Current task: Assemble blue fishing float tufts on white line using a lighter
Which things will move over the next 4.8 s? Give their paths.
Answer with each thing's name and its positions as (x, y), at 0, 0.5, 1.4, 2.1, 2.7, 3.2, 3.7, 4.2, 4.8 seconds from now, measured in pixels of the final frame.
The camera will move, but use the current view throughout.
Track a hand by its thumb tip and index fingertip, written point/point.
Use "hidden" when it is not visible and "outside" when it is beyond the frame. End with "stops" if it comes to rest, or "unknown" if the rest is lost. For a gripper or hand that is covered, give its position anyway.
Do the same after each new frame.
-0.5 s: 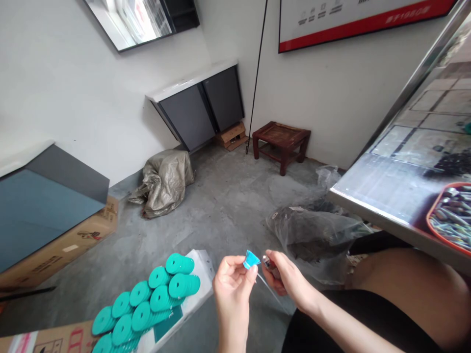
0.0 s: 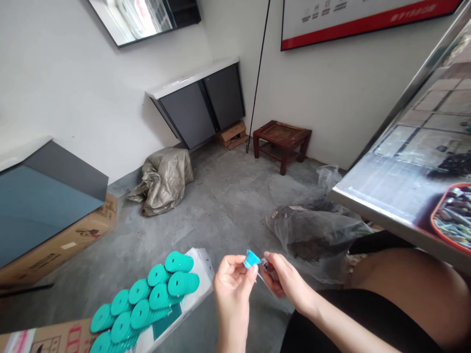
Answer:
blue tuft with white line: (252, 259) (253, 259) (253, 260) (253, 261) (254, 262) (255, 263) (256, 263) (257, 265) (260, 267)
left hand: (257, 264)/(245, 262) (258, 264)/(246, 262) (257, 267)/(247, 262) (255, 266)/(248, 263) (254, 269)/(251, 266) (253, 270)/(252, 267) (251, 271)/(253, 269) (250, 271)/(255, 271) (252, 272)/(257, 274)

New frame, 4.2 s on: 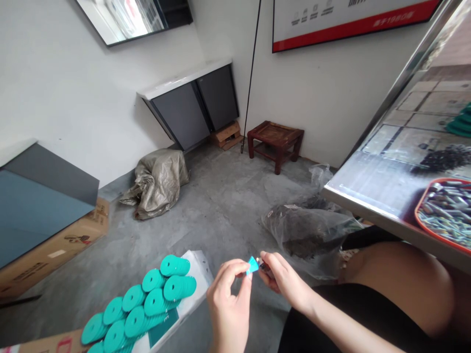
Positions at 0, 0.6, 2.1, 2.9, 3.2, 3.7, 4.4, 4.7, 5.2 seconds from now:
left hand: (245, 272)/(250, 272) (248, 273)/(253, 275) (246, 262)/(247, 272) (250, 264)/(249, 273) (250, 265)/(249, 274) (249, 264)/(248, 273) (254, 266)/(249, 273) stops

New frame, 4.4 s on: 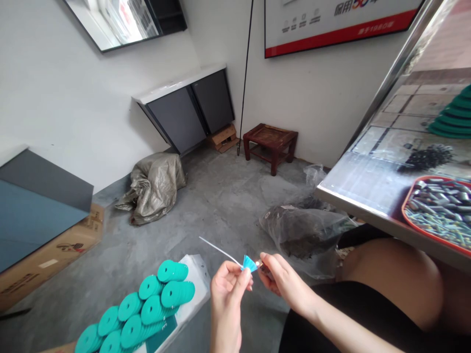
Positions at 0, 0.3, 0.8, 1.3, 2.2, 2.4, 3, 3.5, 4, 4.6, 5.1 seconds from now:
left hand: (251, 268)/(246, 276) (252, 270)/(246, 276) (252, 270)/(243, 276) (252, 271)/(244, 273) (253, 274)/(243, 271) (253, 274)/(243, 270) (255, 273)/(245, 272) (256, 276)/(247, 272) (255, 278)/(246, 272) (254, 278)/(246, 275) (251, 279)/(243, 277)

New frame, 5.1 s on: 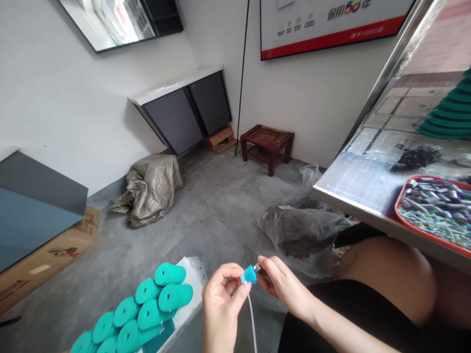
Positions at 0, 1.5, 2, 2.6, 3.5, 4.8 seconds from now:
blue tuft with white line: (249, 275) (248, 272) (247, 267) (256, 270) (278, 257) (279, 256)
red-topped lighter: (262, 272) (261, 273) (267, 265) (277, 267) (297, 253) (298, 255)
left hand: (250, 280)/(241, 278) (251, 279)/(241, 274) (244, 276)/(240, 268) (253, 274)/(256, 268) (278, 261)/(270, 269) (274, 262)/(273, 271)
right hand: (256, 255)/(266, 282) (255, 256)/(267, 284) (264, 246)/(273, 285) (255, 287)/(248, 267) (276, 269)/(270, 270) (277, 265)/(272, 261)

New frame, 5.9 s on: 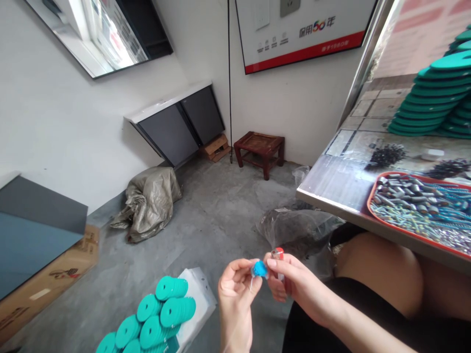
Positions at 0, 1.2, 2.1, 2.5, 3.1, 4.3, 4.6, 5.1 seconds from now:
red-topped lighter: (278, 257) (281, 259) (282, 260) (283, 253) (280, 257) (271, 269) stops
left hand: (262, 273)/(248, 264) (262, 270)/(249, 264) (255, 271)/(239, 262) (254, 269)/(240, 261) (252, 272)/(238, 263) (250, 276)/(239, 267) (249, 278)/(236, 270) (249, 279)/(236, 269)
right hand: (265, 258)/(271, 276) (258, 273)/(270, 267) (262, 266)/(264, 276) (266, 255)/(272, 270) (259, 266)/(265, 276) (266, 252)/(284, 289) (266, 254)/(278, 283) (265, 251)/(281, 286)

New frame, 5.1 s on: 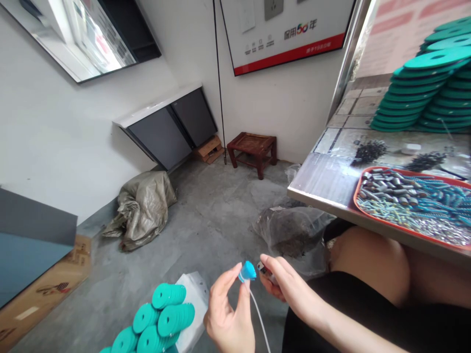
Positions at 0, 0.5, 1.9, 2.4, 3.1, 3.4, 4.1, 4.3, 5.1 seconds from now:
blue tuft with white line: (247, 272) (244, 273) (239, 244) (196, 288) (199, 309) (205, 266) (209, 221) (203, 223) (189, 226)
red-topped lighter: (264, 270) (260, 271) (277, 251) (254, 266) (238, 334) (224, 284) (218, 225) (214, 229) (207, 228)
left hand: (243, 282)/(230, 273) (240, 283)/(228, 275) (240, 252)/(230, 258) (198, 295)/(188, 300) (199, 320)/(198, 307) (205, 271)/(206, 265) (210, 222)/(209, 224) (204, 225)/(203, 227) (190, 227)/(188, 229)
right hand: (258, 253)/(275, 287) (255, 255)/(269, 285) (270, 231)/(279, 270) (249, 248)/(253, 281) outside (221, 304)/(221, 298) (218, 238)/(216, 234) (212, 237)/(213, 236) (205, 229)/(207, 234)

